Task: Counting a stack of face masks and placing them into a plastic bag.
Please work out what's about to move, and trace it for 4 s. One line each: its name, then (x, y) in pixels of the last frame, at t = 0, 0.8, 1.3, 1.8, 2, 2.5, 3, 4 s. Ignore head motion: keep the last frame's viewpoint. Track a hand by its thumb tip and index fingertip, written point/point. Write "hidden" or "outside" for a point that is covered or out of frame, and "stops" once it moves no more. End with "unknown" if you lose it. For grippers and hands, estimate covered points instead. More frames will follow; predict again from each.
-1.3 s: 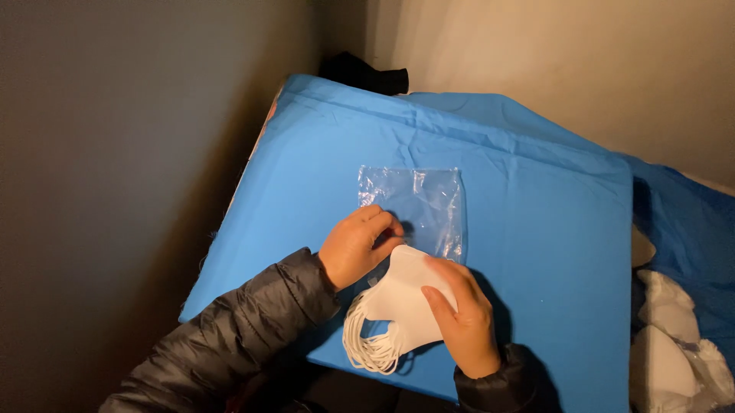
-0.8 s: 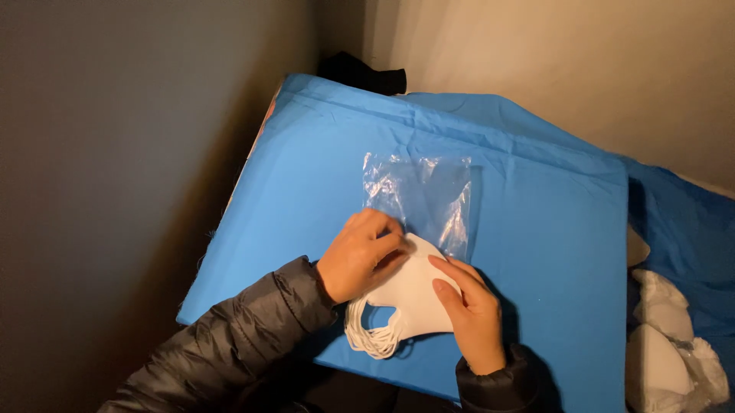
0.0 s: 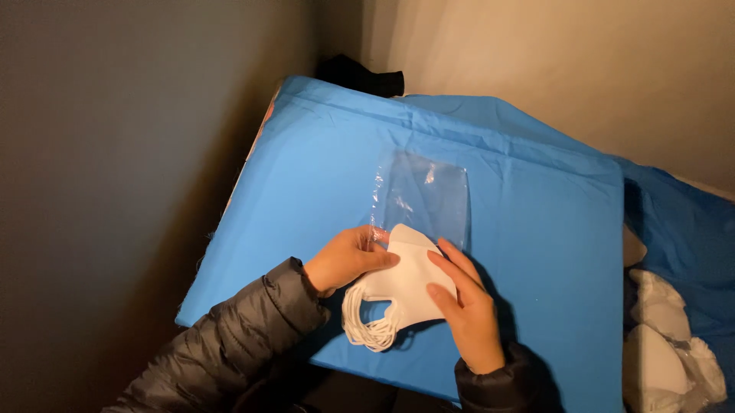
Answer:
stack of white face masks: (402, 282) (395, 276) (405, 261) (417, 241) (419, 236) (413, 216) stops
clear plastic bag: (420, 209) (422, 209) (422, 207) (421, 215) (420, 219) (412, 227) stops
left hand: (390, 260)/(392, 248) (385, 248)/(387, 246) (379, 261)/(392, 248) (385, 277)/(395, 246) (388, 286)/(399, 251) (393, 305)/(405, 276) (364, 271)/(358, 220) (373, 251)/(376, 239)
right hand: (431, 293)/(429, 259) (434, 283)/(418, 256) (450, 267)/(423, 237) (447, 249)/(425, 216) (442, 241)/(415, 210) (433, 251)/(412, 205) (427, 276)/(422, 255) (439, 305)/(435, 267)

